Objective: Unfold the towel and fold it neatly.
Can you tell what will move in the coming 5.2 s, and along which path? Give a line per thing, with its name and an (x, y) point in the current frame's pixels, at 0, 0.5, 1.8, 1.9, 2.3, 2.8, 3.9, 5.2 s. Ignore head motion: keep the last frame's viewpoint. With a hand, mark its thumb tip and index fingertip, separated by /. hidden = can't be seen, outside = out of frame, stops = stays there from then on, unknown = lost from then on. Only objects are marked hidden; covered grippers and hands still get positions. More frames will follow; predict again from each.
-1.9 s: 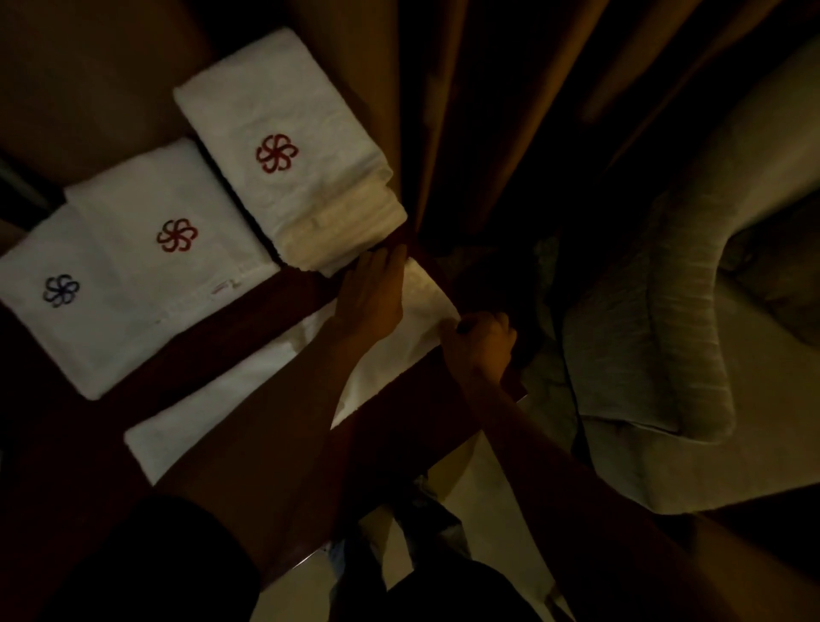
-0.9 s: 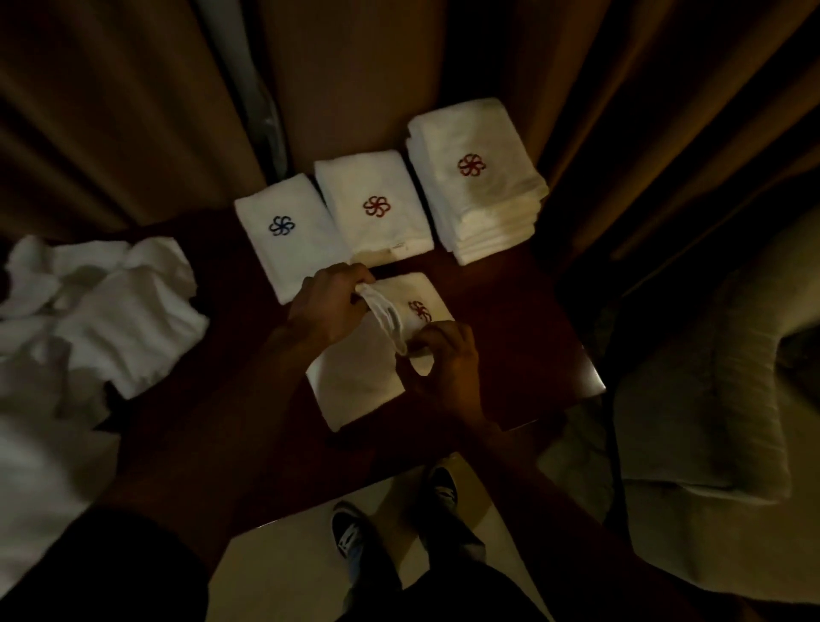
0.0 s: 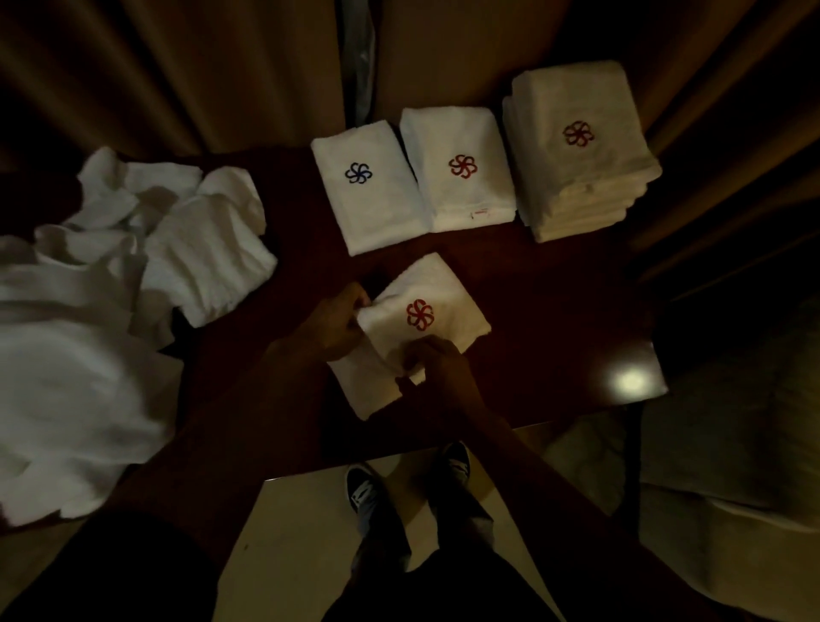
white towel with red flower emblem: (410, 326) (410, 327) (423, 322) (426, 319) (422, 325) (418, 329) (409, 332) (388, 365)
left hand: (374, 319)/(364, 311) (361, 316)/(361, 290) (358, 313)/(350, 318) (363, 314)/(356, 317) (360, 345)/(353, 323) (361, 352)/(352, 320) (382, 288)/(380, 272) (373, 395)/(359, 322)
right hand: (400, 379)/(408, 366) (400, 370)/(412, 357) (412, 367)/(415, 384) (421, 362)/(424, 375) (405, 383)/(419, 392) (397, 389)/(418, 392) (446, 345)/(453, 330) (365, 409)/(435, 342)

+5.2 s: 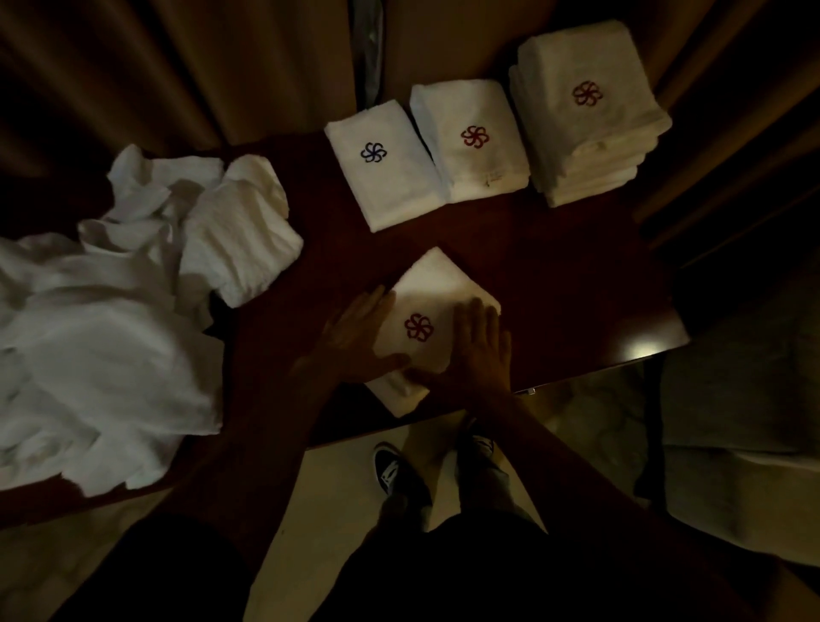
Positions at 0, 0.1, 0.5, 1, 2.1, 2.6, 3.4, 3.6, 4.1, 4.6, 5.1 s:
white towel with red flower emblem: (420, 327) (418, 330) (416, 336) (428, 347) (472, 240) (493, 125) (476, 110) (475, 122) (479, 120) (477, 112) (477, 112)
left hand: (410, 355)/(389, 291) (409, 368)/(381, 303) (407, 379)/(377, 309) (409, 341)/(383, 307) (461, 254)/(434, 227) (489, 132)/(456, 117) (471, 120)/(442, 112) (473, 132)/(428, 119) (488, 136)/(432, 95) (422, 145)/(368, 105) (219, 234)/(167, 211)
right hand: (403, 369)/(463, 303) (398, 378)/(461, 310) (397, 389)/(452, 315) (448, 361)/(472, 352) (489, 262)/(521, 218) (514, 140)/(524, 98) (506, 112)/(507, 72) (500, 128)/(506, 86) (486, 129)/(515, 93) (423, 122)/(441, 82) (268, 230)/(264, 189)

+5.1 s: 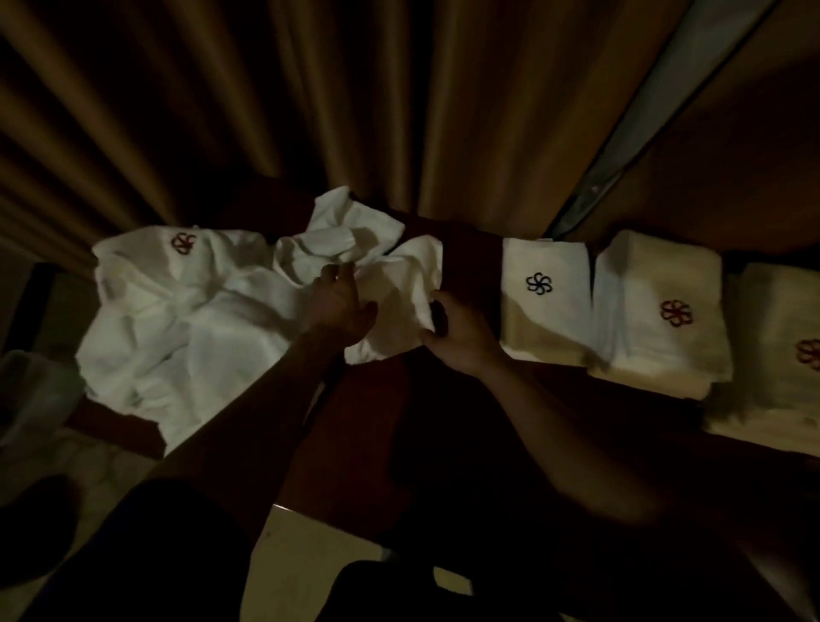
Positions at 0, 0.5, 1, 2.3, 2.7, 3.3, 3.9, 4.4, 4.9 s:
white towel with red flower emblem: (395, 298) (388, 285) (420, 325) hidden hidden (536, 423) (525, 422) (525, 452) (524, 454)
left hand: (375, 307)/(347, 268) (404, 333)/(422, 325) (393, 345)/(380, 325) unknown
right hand: (417, 330)/(431, 289) (398, 345)/(422, 291) (469, 354)/(466, 332) unknown

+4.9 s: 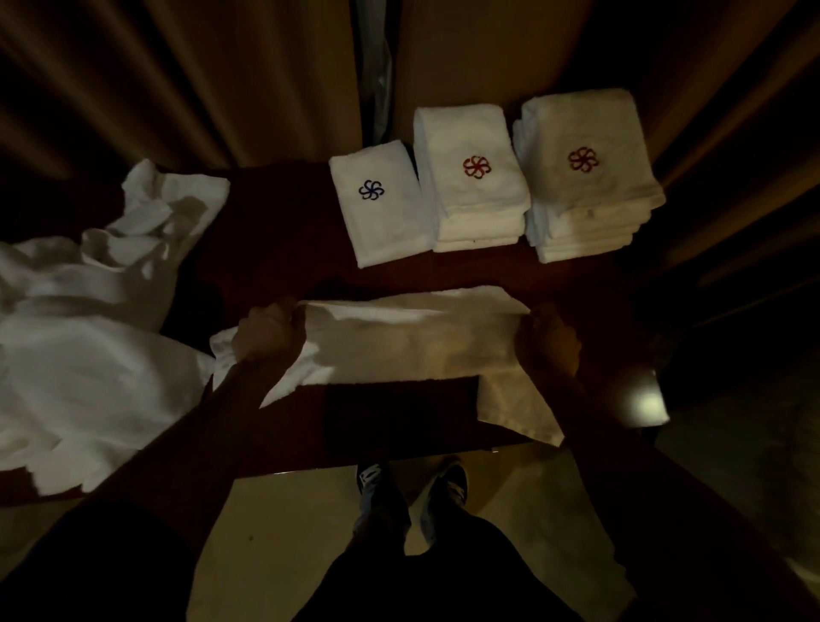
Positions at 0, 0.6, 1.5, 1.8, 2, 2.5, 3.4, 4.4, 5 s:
white towel with red flower emblem: (404, 341) (398, 335) (383, 341) (390, 342) (398, 335) (407, 340) (422, 349) (429, 340) (427, 347)
left hand: (297, 306)/(290, 304) (338, 360)/(286, 328) (423, 369)/(427, 311) (417, 373)/(405, 316) (410, 374)/(407, 295) (404, 368)/(403, 301) (436, 350)/(425, 295) (388, 371)/(369, 345) (350, 377)/(312, 351)
right hand: (529, 319)/(538, 312) (502, 374)/(548, 345) (552, 349)/(562, 332) (566, 355)/(574, 342) (567, 313)/(576, 300) (552, 356)/(566, 361) (555, 364)/(579, 339) (534, 371)/(556, 332) (503, 384)/(527, 323)

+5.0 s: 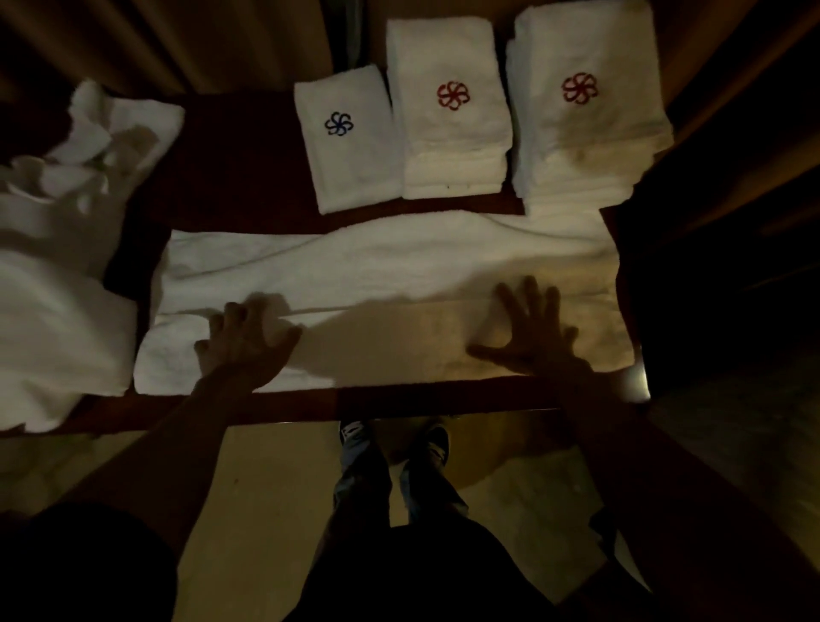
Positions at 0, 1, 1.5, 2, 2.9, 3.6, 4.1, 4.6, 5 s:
white towel with red flower emblem: (387, 304) (386, 313) (390, 314) (391, 317) (378, 311) (376, 288) (384, 292) stops
left hand: (300, 332)/(262, 301) (259, 266)/(256, 262) (251, 255)/(247, 239) (253, 262)/(239, 230) (234, 239)/(217, 235) (205, 274)/(190, 264) (175, 313)/(177, 302) (200, 331)/(188, 327) (208, 334)/(197, 325)
right hand: (466, 349)/(502, 283) (430, 283)/(464, 244) (486, 255)/(499, 231) (483, 259)/(489, 239) (503, 233)/(513, 227) (550, 277)/(561, 263) (590, 310)/(602, 302) (582, 332)/(587, 328) (577, 336)/(581, 330)

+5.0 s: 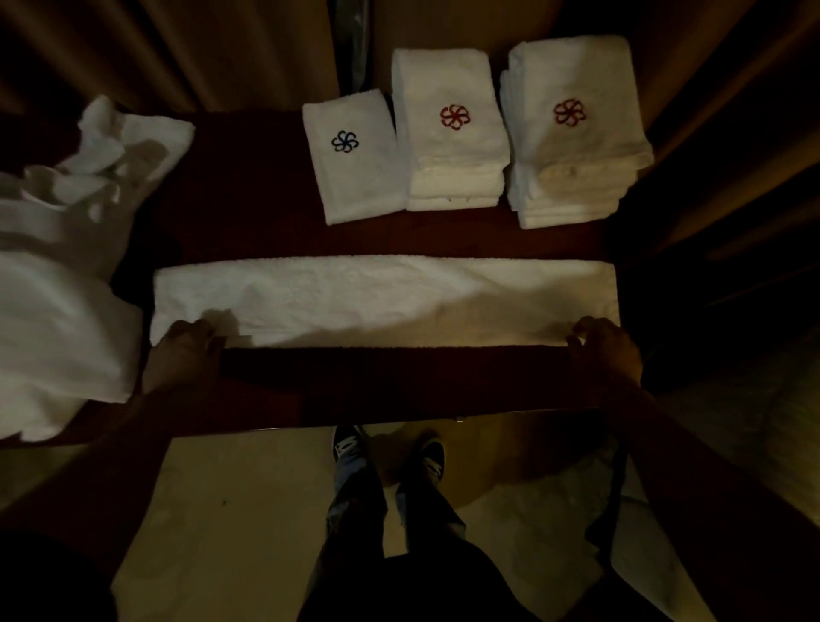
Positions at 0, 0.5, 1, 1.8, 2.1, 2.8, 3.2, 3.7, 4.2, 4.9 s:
white towel with red flower emblem: (388, 301) (388, 302) (390, 307) (390, 305) (390, 307) (390, 307) (390, 307) (405, 301) (407, 289) (352, 305)
left hand: (216, 338)/(204, 330) (271, 338)/(257, 307) (287, 341)/(280, 317) (231, 340)/(221, 317) (184, 329)/(168, 315) (340, 264)/(333, 252) (524, 279)/(515, 270) (584, 276)/(591, 244) (584, 256)/(577, 252) (406, 223)/(416, 223)
right hand: (573, 338)/(576, 333) (539, 339)/(551, 311) (528, 338)/(543, 314) (463, 340)/(463, 290) (330, 319)/(331, 289) (411, 276)/(434, 251) (587, 310)/(611, 301) (604, 314)/(621, 325) (613, 296)/(626, 304) (413, 281)/(432, 272)

